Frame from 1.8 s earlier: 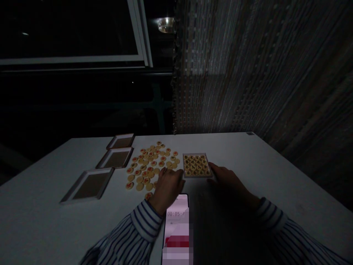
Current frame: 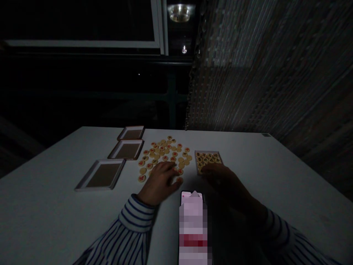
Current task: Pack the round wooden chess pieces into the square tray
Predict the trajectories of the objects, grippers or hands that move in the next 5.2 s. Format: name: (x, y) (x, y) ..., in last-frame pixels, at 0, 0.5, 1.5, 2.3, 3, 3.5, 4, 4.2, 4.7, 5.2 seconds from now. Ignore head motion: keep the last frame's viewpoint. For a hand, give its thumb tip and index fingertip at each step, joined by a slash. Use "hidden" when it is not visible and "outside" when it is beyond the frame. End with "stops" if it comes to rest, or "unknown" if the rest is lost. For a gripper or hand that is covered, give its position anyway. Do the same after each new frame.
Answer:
round wooden chess piece with red character: hidden (180, 180) (180, 172) (194, 160) (200, 159) (203, 162) (209, 163) (209, 164) (210, 164) hidden
left hand: (180, 181)/(181, 175) (179, 183)/(180, 176) (182, 176)/(183, 170) (197, 163)/(195, 157) (204, 163)/(200, 156) (206, 164)/(204, 160) (207, 165)/(209, 161) (209, 166)/(211, 162) (209, 165)/(208, 163) (202, 165)/(203, 162)
right hand: (207, 175)/(202, 172) (204, 178)/(199, 174) (209, 176)/(206, 171) (225, 164)/(219, 164) (225, 161)/(220, 161) (217, 166)/(213, 166) (215, 169)/(211, 164) (215, 171)/(211, 164) (213, 170)/(207, 165) (216, 168)/(213, 165)

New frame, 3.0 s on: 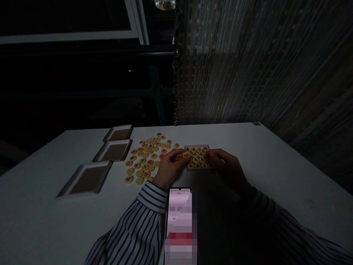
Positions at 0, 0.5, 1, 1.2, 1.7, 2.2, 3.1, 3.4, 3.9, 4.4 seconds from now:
round wooden chess piece with red character: (186, 155) (190, 158) (196, 158) (196, 158) (196, 159) hidden hidden hidden hidden hidden
left hand: (190, 159)/(186, 152) (192, 159)/(191, 155) (194, 160)/(196, 156) (195, 161)/(198, 156) (195, 160)/(195, 157) (189, 161)/(191, 157) (190, 169)/(192, 160) stops
right hand: (210, 154)/(206, 155) (203, 160)/(200, 160) (202, 164)/(198, 159) (202, 166)/(198, 159) (200, 164)/(194, 160) (203, 162)/(200, 159) (215, 163)/(213, 158) (214, 166)/(212, 160) stops

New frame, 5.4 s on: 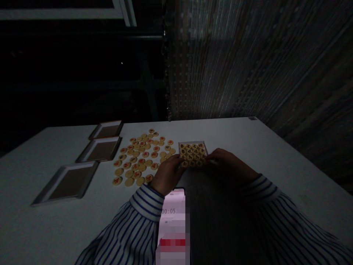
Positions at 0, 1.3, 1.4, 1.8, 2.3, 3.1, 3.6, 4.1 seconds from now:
left hand: (184, 167)/(187, 160) (184, 166)/(185, 157) (182, 163)/(183, 154) (173, 155)/(173, 150) (155, 147)/(154, 144) (139, 158)/(141, 160) (143, 168)/(145, 166) (147, 180)/(148, 171)
right hand: (209, 165)/(206, 161) (219, 150)/(214, 147) (219, 151)/(214, 147) (220, 150)/(214, 146) (221, 150)/(215, 146) (202, 156)/(198, 150) (166, 166)/(162, 160) (160, 175)/(155, 174)

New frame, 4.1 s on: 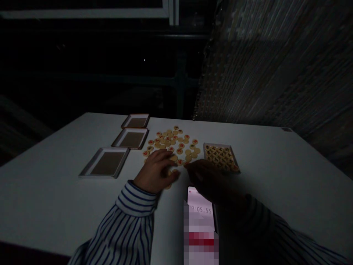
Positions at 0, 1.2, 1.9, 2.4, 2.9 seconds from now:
round wooden chess piece with red character: hidden (176, 171) (180, 167) (189, 164) (210, 158)
left hand: (177, 174)/(177, 166) (176, 174)/(179, 167) (181, 171)/(184, 161) (190, 169)/(192, 160) (211, 163)/(212, 155)
right hand: (191, 172)/(186, 170) (192, 173)/(187, 171) (199, 168)/(193, 168) (229, 160)/(223, 156) (238, 160)/(232, 155)

